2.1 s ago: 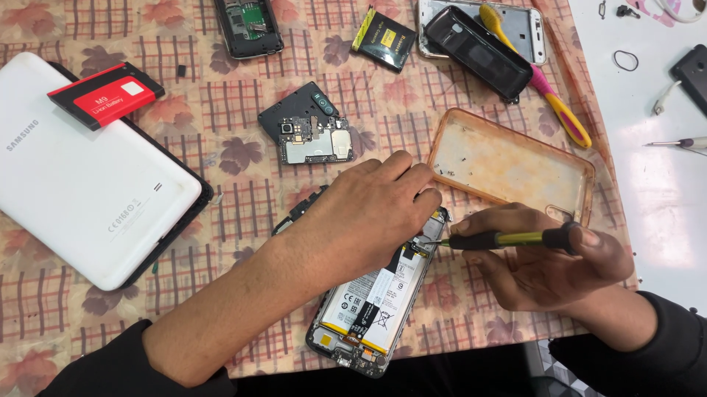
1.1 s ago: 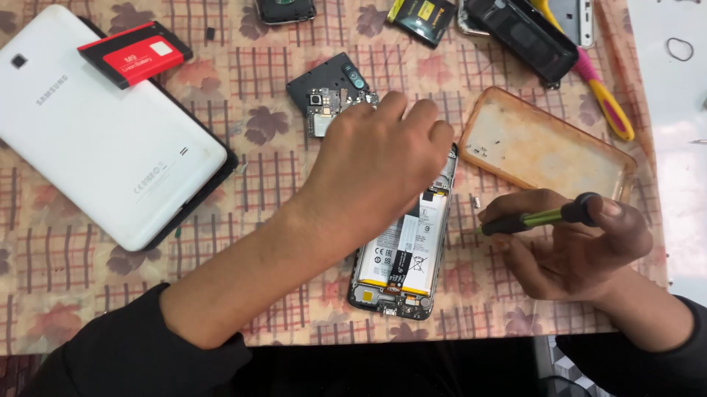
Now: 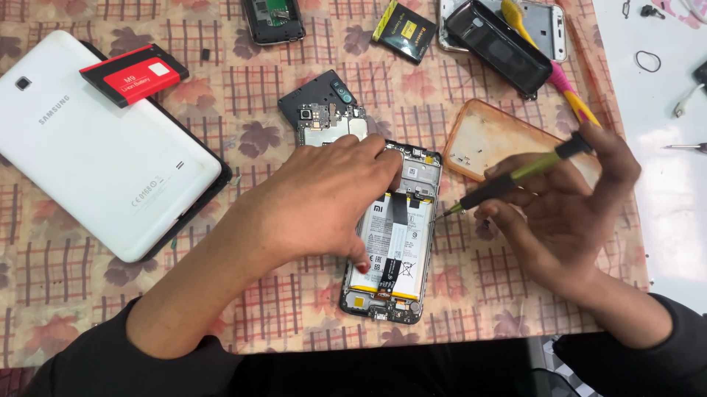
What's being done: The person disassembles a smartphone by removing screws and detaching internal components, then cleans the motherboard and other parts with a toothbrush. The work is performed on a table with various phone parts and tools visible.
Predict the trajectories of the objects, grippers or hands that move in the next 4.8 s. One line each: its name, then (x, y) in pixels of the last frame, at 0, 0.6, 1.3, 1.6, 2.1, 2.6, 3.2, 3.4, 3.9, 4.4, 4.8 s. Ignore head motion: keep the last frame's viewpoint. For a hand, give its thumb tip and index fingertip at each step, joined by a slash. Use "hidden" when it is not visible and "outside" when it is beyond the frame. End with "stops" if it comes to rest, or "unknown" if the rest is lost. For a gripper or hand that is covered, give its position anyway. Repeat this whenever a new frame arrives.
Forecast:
green and black screwdriver: (514, 178) (501, 155) (515, 164) (531, 150) (508, 169) (512, 175) (513, 171) (512, 172) (510, 175) (507, 173) (503, 173)
opened smartphone chassis: (393, 232) (394, 244) (398, 255) (390, 262) (390, 262) (390, 262) (398, 200) (400, 199) (403, 198) (402, 205) (403, 198)
white battery with yellow edges: (392, 245) (392, 255) (401, 265) (424, 176) (266, 159) (267, 149) stops
small charging circuit board: (387, 309) (384, 318) (383, 327) (383, 333) (383, 333) (398, 307) (414, 278) (411, 271) (423, 266) hidden hidden
left hand: (356, 276)/(381, 166) (350, 280)/(379, 180) (374, 241)/(381, 178) (392, 137)/(410, 118) (280, 85)/(300, 90) (377, 357)/(411, 303) (399, 293)/(411, 261) (402, 278)/(401, 265) (410, 252)/(420, 257) (361, 216)/(333, 205) (414, 285)/(421, 273)
right hand: (499, 196)/(587, 124) (491, 173)/(558, 98) (511, 179)/(591, 102) (537, 164)/(605, 90) (522, 182)/(566, 103) (510, 182)/(562, 116) (513, 181)/(565, 112) (512, 182)/(564, 111) (510, 186)/(559, 112) (509, 184)/(554, 112) (504, 185)/(547, 108)

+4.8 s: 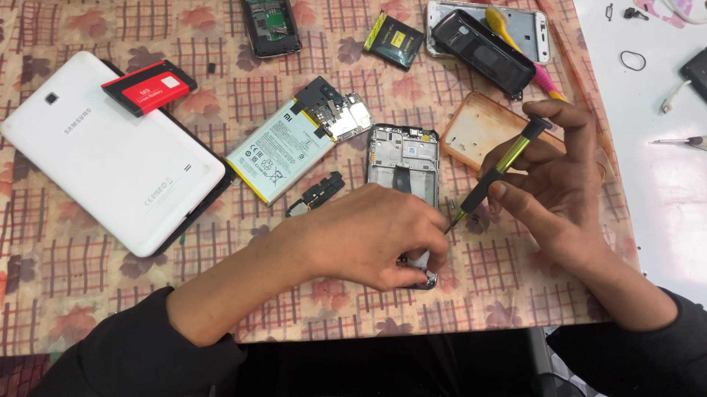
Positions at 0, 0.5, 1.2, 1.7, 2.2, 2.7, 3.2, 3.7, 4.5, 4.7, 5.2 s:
green and black screwdriver: (496, 173) (494, 173) (503, 162) (493, 186) (499, 194) (472, 138) (520, 145) (526, 132) (486, 154) (486, 156) (515, 166)
white battery with yellow edges: (281, 151) (281, 151) (281, 151) (293, 154) (349, 117) (415, 160) (460, 152) (469, 116) (422, 166) (421, 184) (422, 198)
left hand: (414, 281)/(420, 270) (407, 266)/(411, 238) (398, 161)/(394, 145) (319, 172)/(311, 89) (365, 148)/(366, 70) (429, 161)/(424, 111) (434, 159)/(434, 95) (396, 199)/(377, 183) (398, 223)/(392, 204) (404, 213)/(404, 194) (430, 177)/(421, 168)
right hand: (497, 184)/(534, 110) (495, 185)/(531, 109) (503, 175)/(552, 109) (504, 192)/(478, 184) (515, 192)/(476, 200) (430, 150)/(435, 75) (468, 157)/(507, 19) (487, 102)/(480, 65) (445, 156)/(436, 111) (442, 171)/(433, 131) (456, 188)/(453, 155)

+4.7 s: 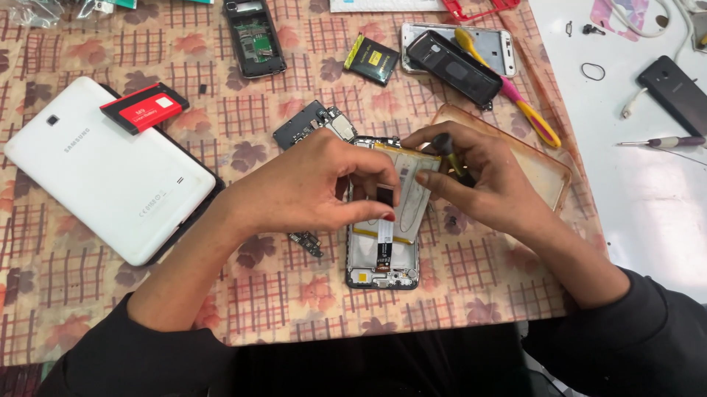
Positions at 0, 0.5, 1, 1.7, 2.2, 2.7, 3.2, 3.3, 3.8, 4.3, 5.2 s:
green and black screwdriver: (455, 165) (478, 173) (471, 161) (487, 136) (471, 170) stops
opened smartphone chassis: (382, 216) (382, 216) (382, 216) (382, 216) (382, 216) (382, 216) (382, 216) (382, 216) (394, 190) (393, 152) (390, 152)
white battery with yellow edges: (400, 194) (402, 207) (394, 212) (372, 210) (372, 210) (372, 210) (372, 210) (372, 210) (384, 185) (382, 146) (377, 151)
motherboard with silver shields: (327, 125) (327, 125) (327, 125) (327, 125) (327, 125) (327, 125) (327, 125) (327, 125) (323, 143) (339, 213) (344, 230)
yellow and pink toothbrush: (508, 89) (508, 89) (508, 89) (508, 89) (499, 75) (518, 88) (513, 111) (443, 216) (457, 230) (453, 201) (445, 205)
small charging circuit board: (306, 243) (306, 243) (306, 243) (306, 243) (306, 243) (314, 213) (313, 180) (303, 169) (301, 192) hidden hidden
glossy black phone housing: (454, 67) (454, 67) (454, 67) (454, 67) (459, 73) (449, 85) stops
left hand: (384, 221)/(384, 204) (404, 186)/(399, 180) (381, 209)/(410, 149) (325, 126)/(311, 116) (317, 215)/(308, 117) (308, 227)/(327, 186) (309, 198)/(304, 180) (307, 197)/(305, 171) (308, 174)/(292, 142) (326, 247)/(324, 182) (341, 268)/(318, 201)
right hand: (419, 181)/(409, 146) (431, 197)/(427, 167) (431, 164)/(433, 129) (472, 137)/(474, 101) (494, 120)/(501, 92) (538, 121)/(541, 86) (535, 122)/(520, 119) (473, 219)/(469, 232) (498, 218)/(481, 212) (493, 204)/(474, 192) (479, 212)/(460, 199)

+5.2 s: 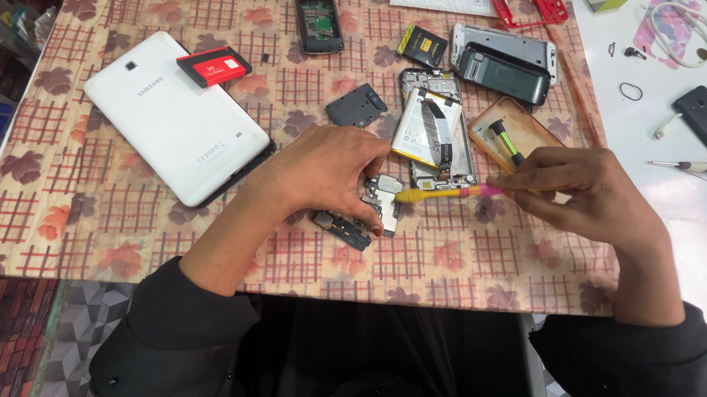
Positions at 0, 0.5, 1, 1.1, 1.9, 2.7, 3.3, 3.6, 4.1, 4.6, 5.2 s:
yellow and pink toothbrush: (484, 191) (484, 190) (488, 187) (485, 205) (479, 212) (491, 191) (483, 180) (483, 183) (480, 185) (476, 192) (491, 185)
left hand: (377, 237)/(363, 173) (376, 238)/(364, 174) (377, 238)/(364, 174) (376, 237)/(364, 173) (376, 238)/(372, 174) (367, 228)/(378, 181) (368, 206)/(378, 181) (366, 205)/(377, 181) (367, 207)/(372, 187) (366, 208)/(368, 194) (367, 208)/(377, 180)
right hand: (515, 202)/(499, 187) (517, 202)/(500, 190) (518, 199)/(503, 190) (515, 203)/(500, 195) (510, 205)/(495, 203) (522, 195)/(506, 179) (511, 192)/(500, 180) (514, 194)/(499, 182) (513, 194)/(499, 179) (506, 201)/(492, 186) (529, 194)/(509, 178)

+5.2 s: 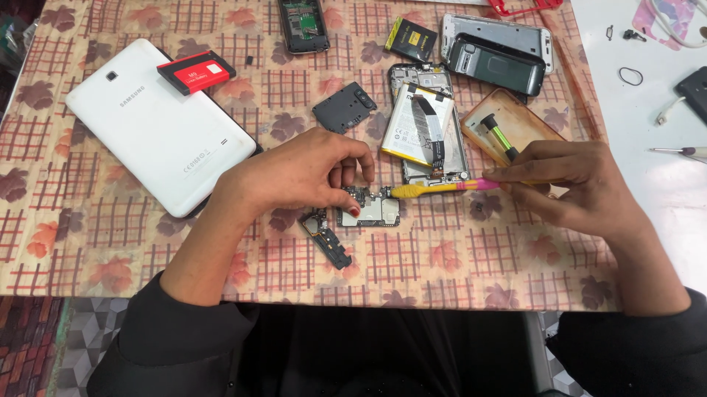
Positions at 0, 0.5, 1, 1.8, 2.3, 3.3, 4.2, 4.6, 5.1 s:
yellow and pink toothbrush: (482, 184) (483, 197) (493, 189) (502, 168) (474, 195) (474, 182) (488, 195) (474, 192) (487, 199)
left hand: (354, 212)/(364, 183) (360, 232)/(366, 180) (354, 231)/(374, 179) (362, 186)/(393, 175) (361, 236)/(376, 179) (360, 238)/(376, 179) (354, 233)/(383, 187) (356, 233)/(397, 163) (360, 228)/(402, 148)
right hand: (520, 192)/(500, 176) (523, 197)/(503, 185) (525, 194)/(511, 180) (532, 177)/(521, 165) (512, 204)/(495, 192) (505, 198)/(491, 184) (526, 203)/(510, 188) (513, 197)/(500, 182) (514, 201)/(497, 188)

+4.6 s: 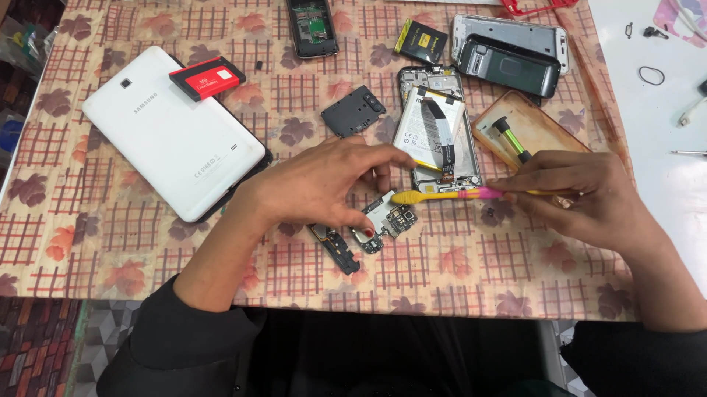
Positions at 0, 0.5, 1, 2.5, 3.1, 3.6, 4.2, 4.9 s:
yellow and pink toothbrush: (485, 193) (498, 201) (490, 190) (494, 202) (488, 201) (481, 208) stops
left hand: (364, 234)/(405, 164) (368, 230)/(411, 149) (369, 231)/(412, 151) (382, 249)/(384, 189) (380, 249)/(384, 182) (381, 248)/(378, 192) stops
right hand: (527, 198)/(512, 183) (528, 203)/(509, 189) (530, 198)/(513, 185) (528, 209)/(511, 192) (523, 211)/(508, 197) (518, 214)/(503, 201) (521, 214)/(506, 203) (526, 217)/(505, 201)

